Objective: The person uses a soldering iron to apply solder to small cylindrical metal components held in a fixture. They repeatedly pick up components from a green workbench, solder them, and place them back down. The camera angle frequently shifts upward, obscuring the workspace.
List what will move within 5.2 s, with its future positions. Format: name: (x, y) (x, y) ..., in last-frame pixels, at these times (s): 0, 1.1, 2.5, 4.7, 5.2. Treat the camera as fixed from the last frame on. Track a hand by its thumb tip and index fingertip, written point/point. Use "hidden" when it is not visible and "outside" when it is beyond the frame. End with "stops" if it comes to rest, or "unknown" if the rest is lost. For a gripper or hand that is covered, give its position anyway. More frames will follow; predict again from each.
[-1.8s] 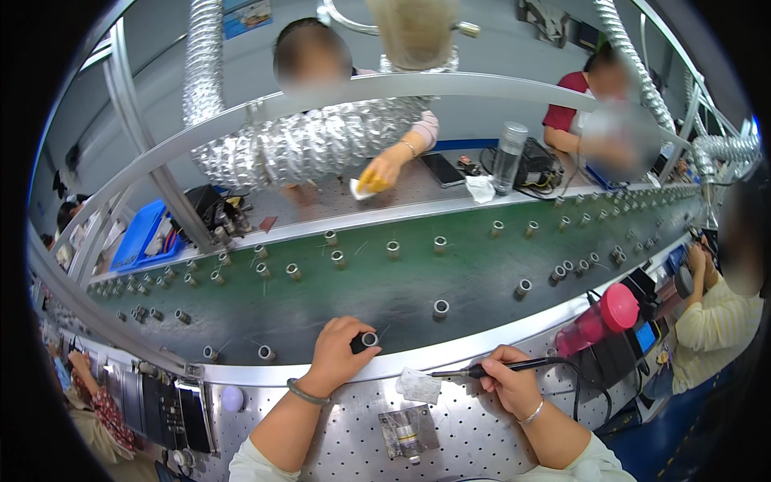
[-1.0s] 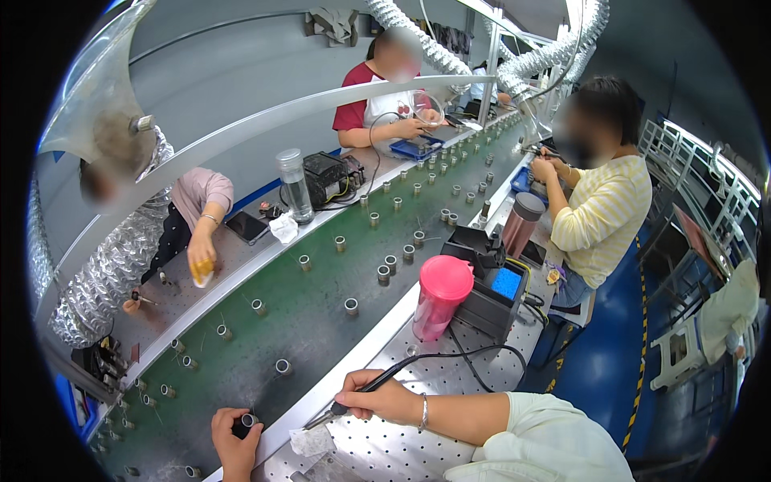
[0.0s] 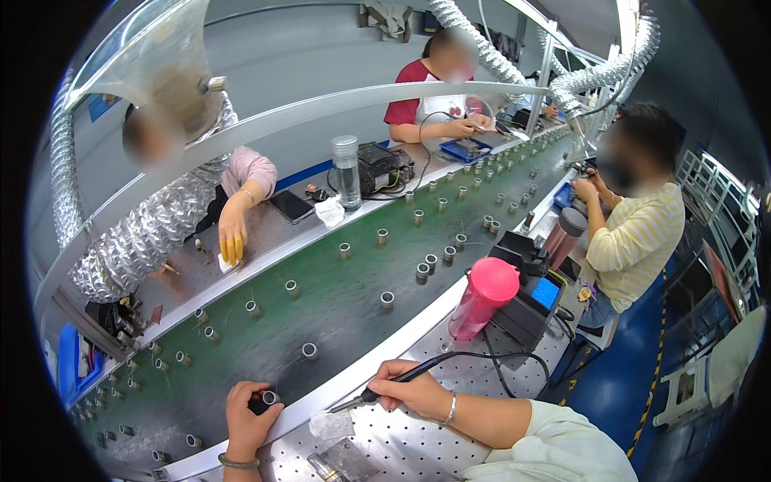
black soldering iron: (382, 389) (381, 385) (382, 388) (382, 382) (393, 376)
small metal cylinder with wire: (269, 399) (265, 400) (267, 403) (245, 425) (245, 425)
right hand: (371, 383)/(380, 390) (373, 381)/(379, 387) (371, 383)/(379, 390) (373, 379)/(381, 385) (384, 371)/(391, 376)

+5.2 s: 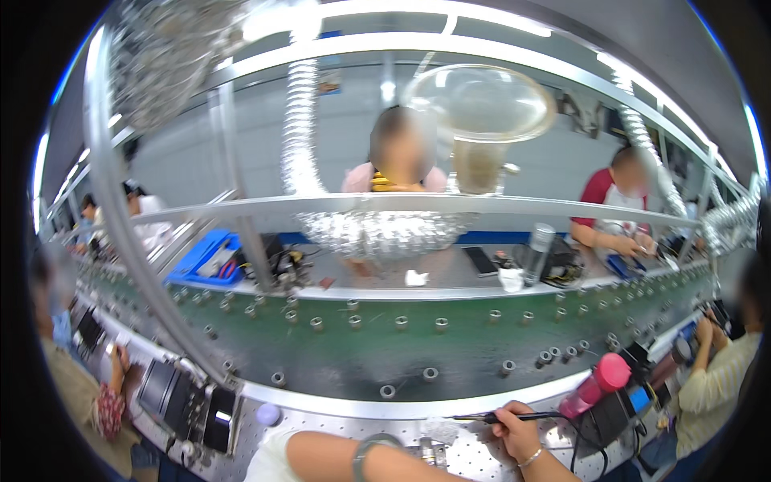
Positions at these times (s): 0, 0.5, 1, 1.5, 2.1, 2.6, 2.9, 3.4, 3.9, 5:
left hand: outside outside/(527, 435) unknown
right hand: (497, 411)/(500, 417) (496, 408)/(498, 415) (490, 411)/(492, 418) (487, 411)/(490, 418) (493, 412)/(495, 420) (484, 409)/(485, 419) stops

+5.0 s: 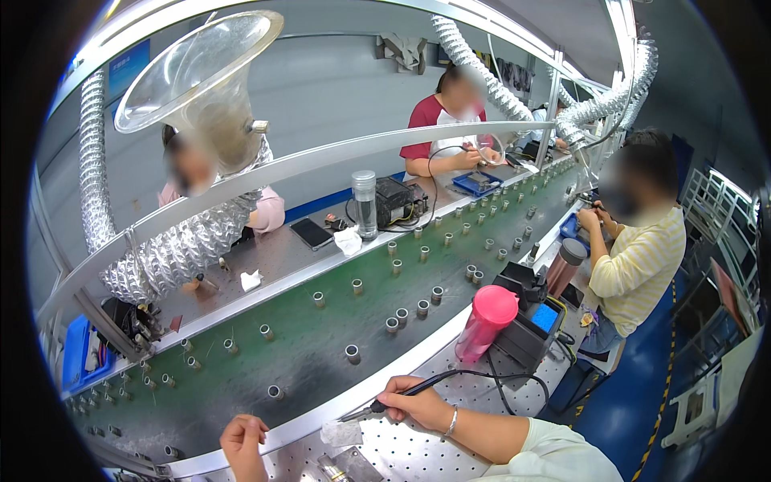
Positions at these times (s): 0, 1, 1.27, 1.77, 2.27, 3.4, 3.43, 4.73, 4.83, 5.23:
black soldering iron: (392, 399) (401, 397) (401, 399) (405, 402) (390, 402) (407, 393) (409, 396) (403, 450) stops
left hand: (252, 421)/(262, 440) (253, 433)/(240, 417) (249, 427)/(230, 401) (280, 404)/(274, 389) (282, 427)/(273, 410) (295, 442)/(294, 432) (298, 449)/(297, 434) outside/(331, 476) stops
right hand: (379, 396)/(386, 402) (395, 389)/(401, 394) (394, 391)/(400, 396) (392, 401)/(397, 405) (378, 398)/(387, 406) (399, 387)/(402, 392) (402, 390)/(404, 393) (405, 459)/(399, 441) stops

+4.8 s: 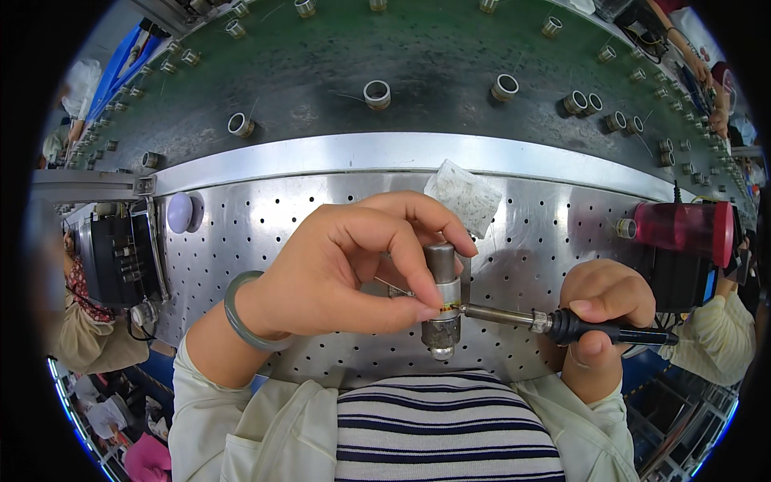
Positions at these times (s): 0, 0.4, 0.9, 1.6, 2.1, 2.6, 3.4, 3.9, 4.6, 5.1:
black soldering iron: (578, 328) (579, 326) (581, 324) (596, 319) (588, 300) (564, 285) (589, 301) (582, 311) (578, 312) (578, 322)
left hand: (429, 321)/(428, 303) (431, 321)/(429, 302) (434, 293)/(474, 226) (452, 307)/(483, 212) (421, 301)/(462, 220) (402, 297)/(435, 210) (427, 305)/(464, 214) (429, 308)/(467, 214) (436, 309)/(471, 213) (438, 307)/(472, 211)
right hand: (569, 350)/(581, 306) (565, 349)/(581, 306) (566, 351)/(579, 307) (587, 338)/(598, 302) (574, 309)/(580, 288) (548, 287)/(548, 278) (590, 303)/(589, 285) (577, 317)/(582, 291) (569, 329)/(577, 295) (564, 341)/(577, 303)

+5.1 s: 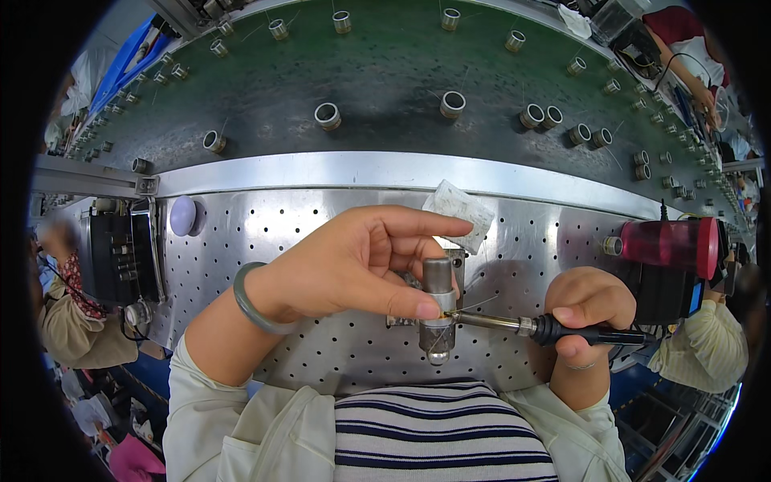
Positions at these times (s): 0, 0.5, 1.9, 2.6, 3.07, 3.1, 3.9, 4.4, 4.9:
black soldering iron: (563, 331) (567, 329) (575, 281) (575, 284) (563, 275) (565, 277) (563, 275) (587, 292) (575, 311)
small metal cylinder with wire: (438, 288) (442, 288) (157, 79) stops
small metal cylinder with wire: (452, 105) (452, 105) (452, 105) (452, 105) (401, 101) (400, 99) (412, 236) (423, 286) (417, 287)
left hand: (432, 315)/(466, 229) (438, 317)/(466, 225) (170, 106)/(157, 91) (370, 126)/(377, 69) (401, 114)/(398, 93) (401, 113)/(399, 94) (407, 244)/(419, 221) (405, 317)/(450, 191) (417, 311)/(444, 218)
right hand: (550, 349)/(562, 314) (552, 348)/(566, 313) (579, 274)/(575, 266) (565, 280)/(569, 271) (550, 273)/(548, 268) (551, 275)/(549, 270) (548, 275)/(552, 265) (590, 289)/(588, 276) (573, 311)/(575, 296)

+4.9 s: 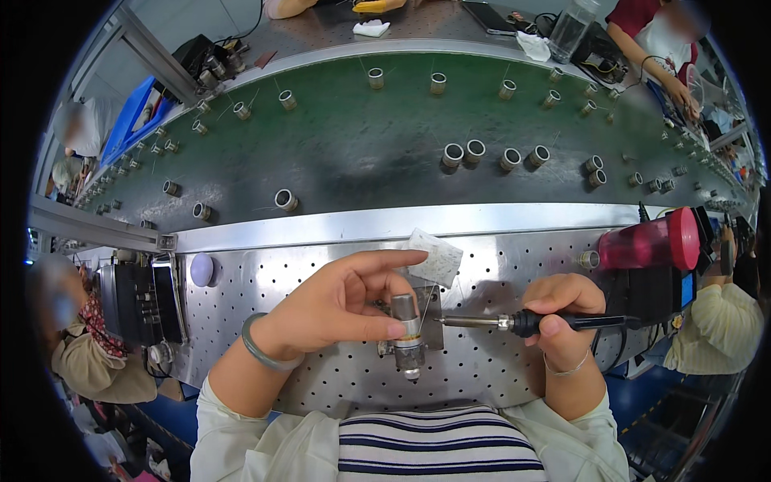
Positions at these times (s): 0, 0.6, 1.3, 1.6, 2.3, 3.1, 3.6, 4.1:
black soldering iron: (541, 322) (529, 335) (529, 334) (528, 335) (528, 343) (532, 332) stops
left hand: (402, 334)/(423, 259) (408, 337)/(428, 303) (404, 346)/(406, 331) (404, 346)/(407, 333) (413, 335)/(445, 267) (409, 338)/(437, 269) stops
right hand: (538, 322)/(539, 309) (523, 344)/(526, 322) (524, 345)/(527, 319) (521, 347)/(526, 320) (517, 353)/(526, 330) (525, 349)/(528, 316) stops

